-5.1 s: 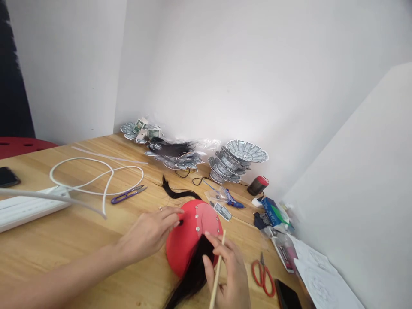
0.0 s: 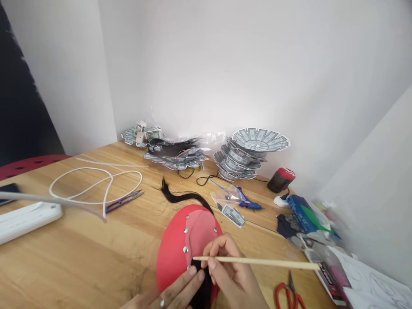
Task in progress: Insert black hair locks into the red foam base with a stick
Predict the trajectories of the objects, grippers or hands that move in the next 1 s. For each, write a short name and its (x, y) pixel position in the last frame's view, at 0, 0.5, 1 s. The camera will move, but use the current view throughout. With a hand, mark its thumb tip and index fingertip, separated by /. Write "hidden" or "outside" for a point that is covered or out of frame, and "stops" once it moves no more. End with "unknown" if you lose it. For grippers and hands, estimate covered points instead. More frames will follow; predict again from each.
long wooden stick: (256, 262) (248, 249) (245, 246)

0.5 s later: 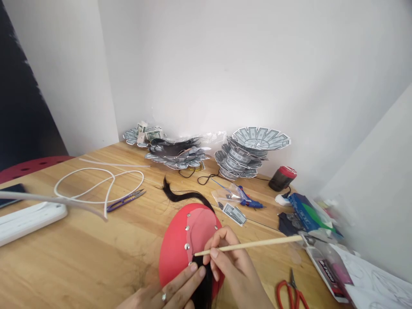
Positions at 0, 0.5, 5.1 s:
small bundle of black hair: hidden (186, 280) (170, 243)

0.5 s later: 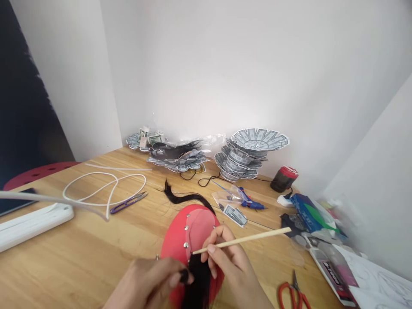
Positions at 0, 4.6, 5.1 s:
small bundle of black hair: (185, 276) (170, 242) (168, 247)
left hand: (180, 270)/(181, 288) (170, 231)/(175, 253) (169, 238)/(174, 260)

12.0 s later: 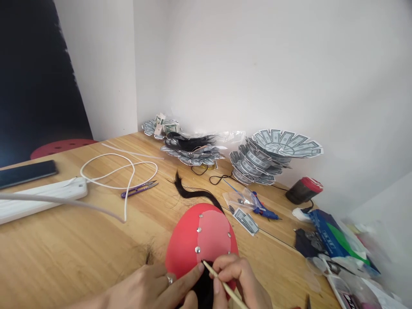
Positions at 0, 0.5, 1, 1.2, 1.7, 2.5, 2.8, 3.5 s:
long wooden stick: hidden hidden hidden (223, 290) (223, 291) (284, 278) (279, 271) (273, 263)
left hand: (189, 294)/(191, 291) (184, 296)/(189, 294) (192, 295)/(187, 294) (197, 300)/(192, 289) (196, 302)/(193, 288) (190, 293)/(192, 296) (193, 256)/(187, 278) (194, 254)/(187, 276)

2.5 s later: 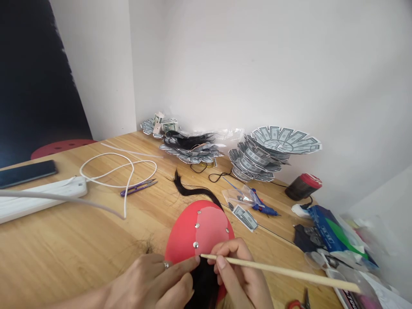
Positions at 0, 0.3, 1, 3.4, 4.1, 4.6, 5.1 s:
long wooden stick: (279, 270) (275, 263) (269, 256) (273, 275) (269, 258) (273, 263) (276, 273)
small bundle of black hair: hidden (189, 253) (183, 255) (181, 249) (178, 240) (172, 230) (174, 232)
left hand: (187, 285)/(190, 289) (190, 250)/(185, 272) (193, 249)/(186, 271) (182, 242)/(188, 262) (179, 232)/(176, 253) (176, 221)/(165, 238) (176, 222)/(165, 242)

